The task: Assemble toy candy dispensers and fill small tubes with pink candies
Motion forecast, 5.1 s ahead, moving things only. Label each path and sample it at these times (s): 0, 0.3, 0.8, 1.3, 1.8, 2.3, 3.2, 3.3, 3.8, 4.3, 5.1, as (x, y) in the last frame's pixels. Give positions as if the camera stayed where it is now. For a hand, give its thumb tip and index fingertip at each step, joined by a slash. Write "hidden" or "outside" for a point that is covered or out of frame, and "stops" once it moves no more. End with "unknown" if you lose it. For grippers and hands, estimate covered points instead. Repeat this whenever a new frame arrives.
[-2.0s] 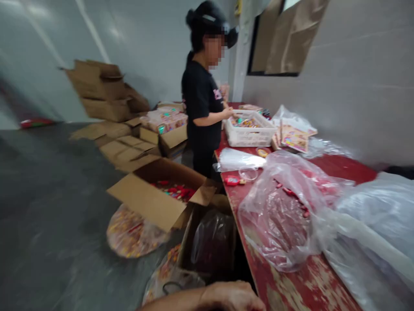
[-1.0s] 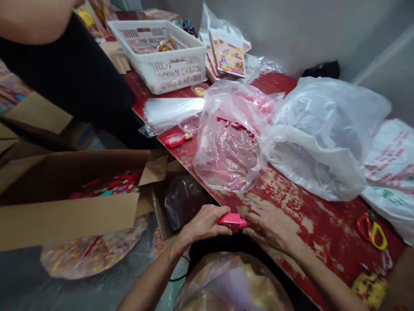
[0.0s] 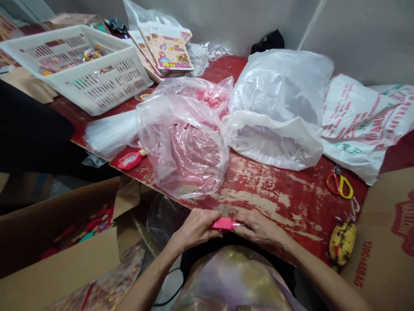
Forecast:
red toy candy dispenser: (223, 224) (230, 227) (238, 221) (253, 204) (256, 187) (243, 192) (234, 192) (233, 192) (237, 194) stops
small pink candy tube: (239, 225) (244, 229) (255, 225) (260, 217) (266, 209) (258, 213) (250, 212) (251, 210) (252, 211) (251, 214) (246, 212)
left hand: (222, 234)/(215, 227) (225, 233)/(222, 227) (231, 224)/(231, 220) (248, 199)/(260, 192) (263, 181)/(258, 182) (242, 184)/(238, 183) (231, 182)/(231, 183) (232, 183)/(232, 183) (237, 186)/(236, 186) (236, 186)/(234, 186) (236, 188)/(233, 189)
right hand: (234, 229)/(231, 229) (239, 230)/(243, 237) (247, 228)/(247, 231) (256, 216)/(251, 213) (262, 207)/(256, 204) (254, 210)/(254, 203) (243, 211)/(244, 207) (247, 209)/(242, 211) (251, 207)/(247, 213) (249, 206)/(246, 213) (244, 212)/(241, 214)

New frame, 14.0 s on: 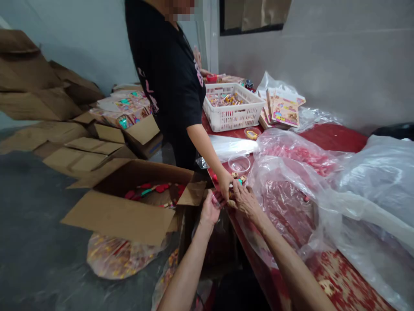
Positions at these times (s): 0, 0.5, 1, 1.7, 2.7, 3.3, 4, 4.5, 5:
green toy candy dispenser: (238, 182) (238, 182) (238, 182) (240, 194) (234, 184) (242, 189) (261, 201) (271, 215) (297, 225)
clear pinkish plastic bag: (285, 207) (285, 207) (285, 207) (285, 207) (266, 208) (278, 194) (291, 186) (299, 181) (299, 181)
small pink candy tube: (215, 199) (208, 234) hidden hidden hidden hidden hidden hidden hidden
yellow-capped candy tube: hidden hidden (248, 188) hidden (283, 224) (275, 193) (292, 204) (308, 214) (381, 309)
yellow-capped candy tube: hidden hidden hidden hidden hidden hidden hidden (310, 205) (376, 292)
left hand: (211, 190)/(218, 193) (208, 220)/(210, 223) (208, 212)/(208, 210) (238, 197)/(234, 192) (229, 186)/(228, 180) (236, 193)/(235, 185) (255, 210)/(254, 204) (265, 219)/(263, 212) (279, 226)/(277, 216)
right hand: (230, 200)/(232, 183) (235, 203)/(231, 195) (252, 196)/(249, 192) (251, 204)/(246, 204) (287, 226)/(283, 219) (270, 193)/(270, 189) unknown

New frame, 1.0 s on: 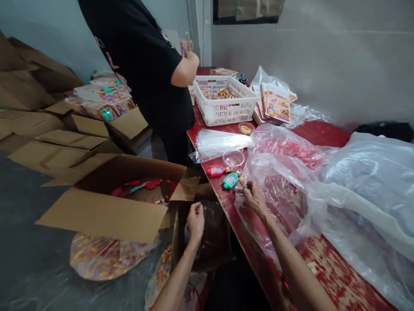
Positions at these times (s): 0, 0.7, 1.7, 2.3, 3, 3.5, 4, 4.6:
green toy candy dispenser: (230, 181) (234, 187) (228, 178) (236, 182) (254, 194) (263, 206) (286, 214) (323, 268)
clear pinkish plastic bag: (277, 199) (277, 199) (259, 200) (270, 187) (281, 179) (289, 174) stops
yellow-capped candy tube: (242, 181) hidden (275, 214) (267, 186) (283, 195) (297, 203) (356, 281) outside
yellow-capped candy tube: hidden hidden hidden hidden hidden (297, 196) (349, 267) (382, 288)
left hand: (202, 206)/(201, 204) (232, 191)/(227, 185) (223, 180)/(222, 174) (230, 187)/(228, 179) (248, 202)/(248, 197) (257, 211)/(256, 203) (271, 216)/(269, 207) (312, 266)/(298, 244)
right hand: (246, 189)/(243, 185) (244, 197)/(239, 197) (278, 216)/(274, 210) (262, 185)/(262, 182) unknown

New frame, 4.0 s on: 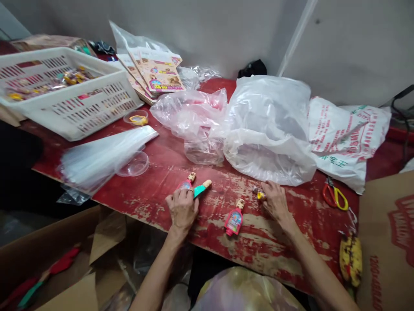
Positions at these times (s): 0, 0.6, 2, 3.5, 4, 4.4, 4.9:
green toy candy dispenser: (200, 189) (220, 214) (238, 220) (237, 223) stops
yellow-capped candy tube: (261, 196) (255, 228) (254, 228) (256, 239) (254, 241) (248, 234) (252, 240)
left hand: (196, 197)/(193, 190) (227, 217)/(218, 207) (242, 215)/(236, 215) (241, 219)/(238, 220) (240, 219)/(235, 218) (234, 213)/(231, 214) (234, 213)/(229, 215)
right hand: (267, 199)/(260, 187) (257, 223)/(249, 211) (255, 231)/(253, 219) (251, 233)/(249, 245) (248, 231)/(245, 243) (249, 239)/(246, 230) (249, 233)/(249, 243)

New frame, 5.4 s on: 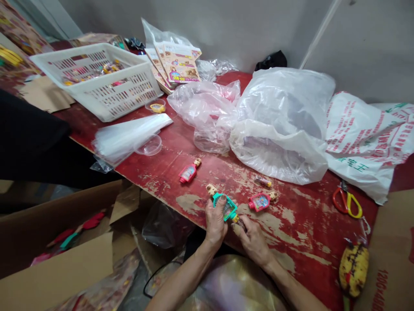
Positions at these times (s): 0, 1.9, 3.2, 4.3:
right hand: (235, 224)/(234, 227) (236, 217)/(231, 219) (228, 221)/(228, 221) (228, 226)/(229, 231)

